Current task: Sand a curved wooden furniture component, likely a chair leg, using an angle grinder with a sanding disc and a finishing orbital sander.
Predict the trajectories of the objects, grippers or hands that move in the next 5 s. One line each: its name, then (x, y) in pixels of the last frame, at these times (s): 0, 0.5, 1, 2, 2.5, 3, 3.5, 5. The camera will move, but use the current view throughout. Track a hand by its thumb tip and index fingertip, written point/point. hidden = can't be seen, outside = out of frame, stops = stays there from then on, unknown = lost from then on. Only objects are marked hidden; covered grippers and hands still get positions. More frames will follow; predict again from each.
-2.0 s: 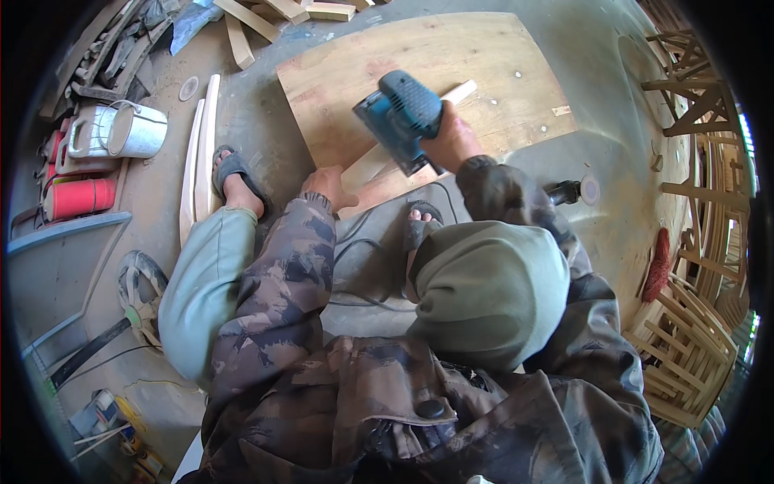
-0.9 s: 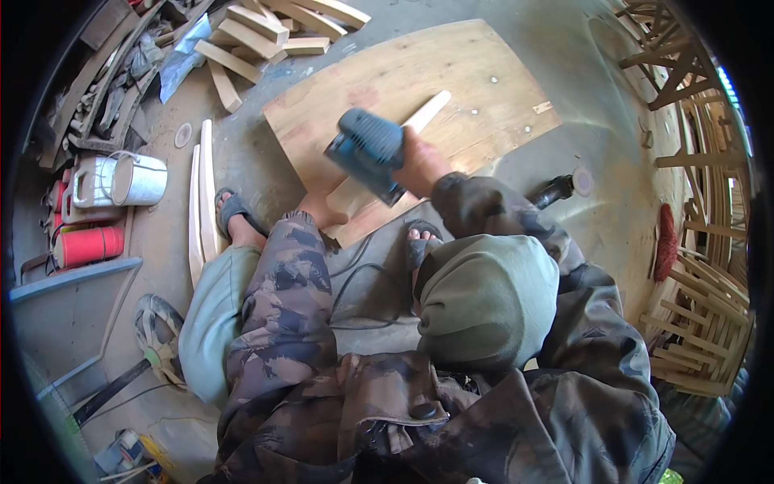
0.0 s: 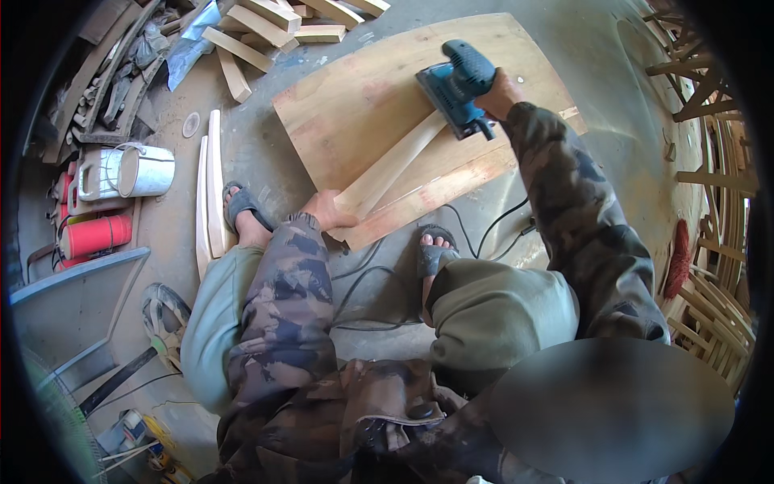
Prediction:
blue orbital sander: (457, 88) (373, 156) (465, 82) (418, 122) (472, 82) (369, 154) (455, 88) (459, 82)
left hand: (356, 222)/(347, 206) (357, 214)/(352, 189) (356, 223)/(350, 207) (357, 228)/(343, 205) (357, 222)/(347, 205) (348, 210)/(344, 187) (354, 223)/(347, 205) (361, 218)/(341, 200)
right hand: (478, 100)/(490, 83) (410, 172)/(417, 141) (482, 92)/(494, 76) (434, 138)/(444, 112) (486, 92)/(500, 79) (400, 178)/(410, 141) (473, 97)/(486, 79) (478, 93)/(492, 79)

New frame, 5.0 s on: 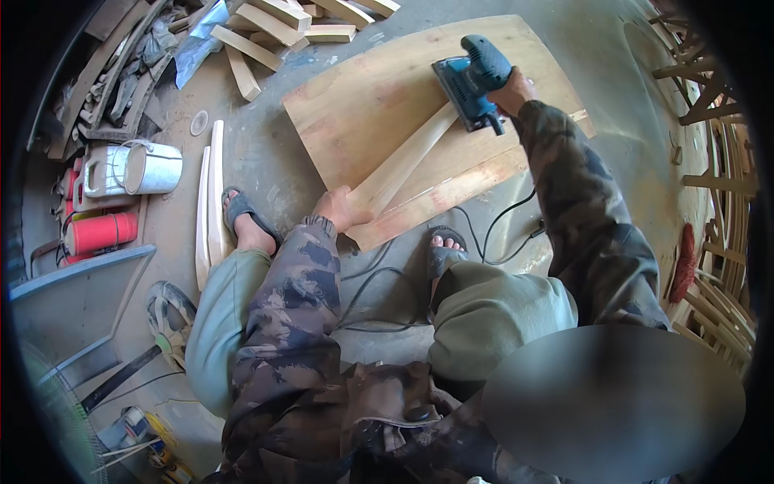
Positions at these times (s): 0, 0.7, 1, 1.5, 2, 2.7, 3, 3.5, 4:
blue orbital sander: (472, 83) (411, 139) (464, 88) (437, 94) (423, 170) (401, 186) (463, 132) (465, 143) (444, 152)
curved wooden chair leg: (405, 159) (407, 173) (414, 159) (404, 155) (397, 195) (436, 170) (417, 188) (429, 190) (419, 198)
left hand: (373, 217)/(352, 199) (380, 224)/(361, 198) (373, 225)/(353, 203) (372, 220)/(351, 189) (386, 244)/(365, 207) (370, 251)/(355, 215) (376, 255)/(358, 222) (383, 251)/(365, 220) (377, 256)/(358, 226)
right hand: (491, 95)/(505, 81) (441, 159)/(449, 128) (484, 98)/(496, 81) (459, 103)/(467, 83) (448, 193)/(462, 157) (436, 212)/(446, 175) (496, 153)/(512, 128) (480, 167)/(495, 141) (466, 173)/(476, 147)

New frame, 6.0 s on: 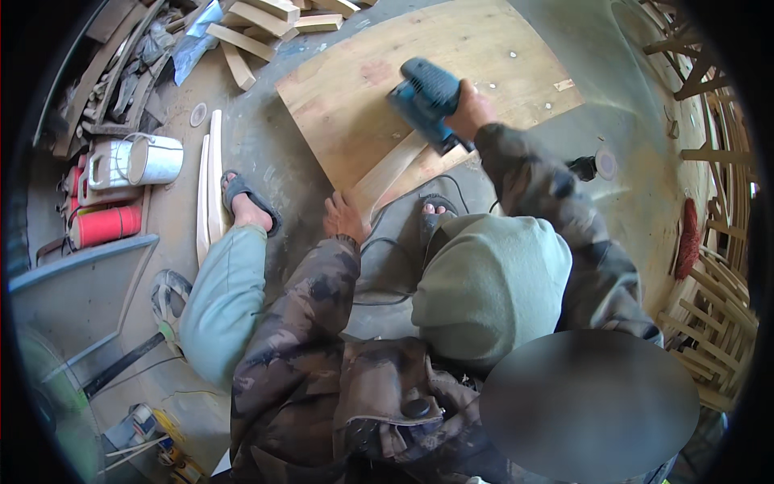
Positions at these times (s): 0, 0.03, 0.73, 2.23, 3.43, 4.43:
blue orbital sander: (427, 103) (426, 109) (453, 98) (470, 78) (459, 78) (383, 137)
curved wooden chair leg: (395, 163) (402, 162) (413, 159) (405, 151) (397, 150) (371, 176)
left hand: (368, 226)/(348, 193) (372, 224)/(353, 189) (362, 230)/(342, 193) (353, 227)/(334, 189) (337, 221)/(331, 187) (348, 227)/(337, 201)
right hand: (452, 111)/(464, 86) (451, 122)/(462, 95) (458, 108)/(470, 84) (481, 85)/(495, 71) (468, 84)/(482, 68) (413, 155)/(423, 121)

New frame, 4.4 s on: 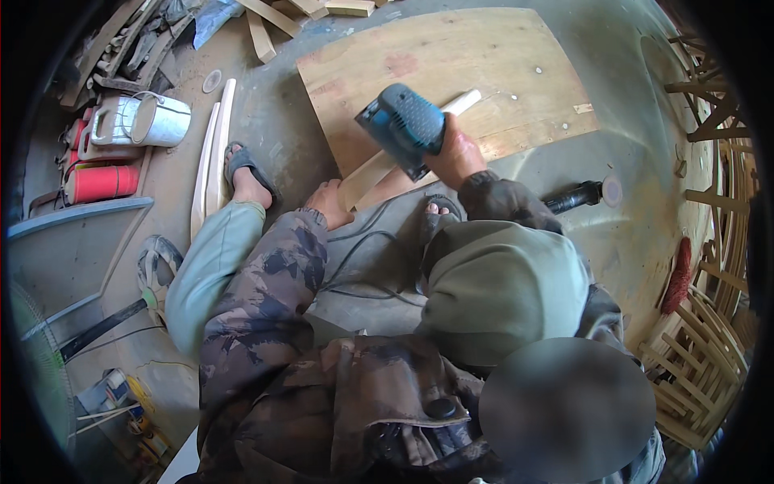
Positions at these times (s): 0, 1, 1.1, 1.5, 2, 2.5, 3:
blue orbital sander: (400, 128) (371, 140) (365, 152) (447, 88) (442, 101) (407, 119) (477, 79)
curved wooden chair leg: (381, 166) (394, 140) (406, 134) (398, 153) (408, 153) (391, 164) (415, 150)
right hand: (429, 151)/(443, 119) (404, 161)/(413, 128) (400, 170)/(404, 136) (467, 101)/(480, 80) (455, 116)/(468, 92) (428, 132)/(438, 107) (491, 90)/(505, 77)

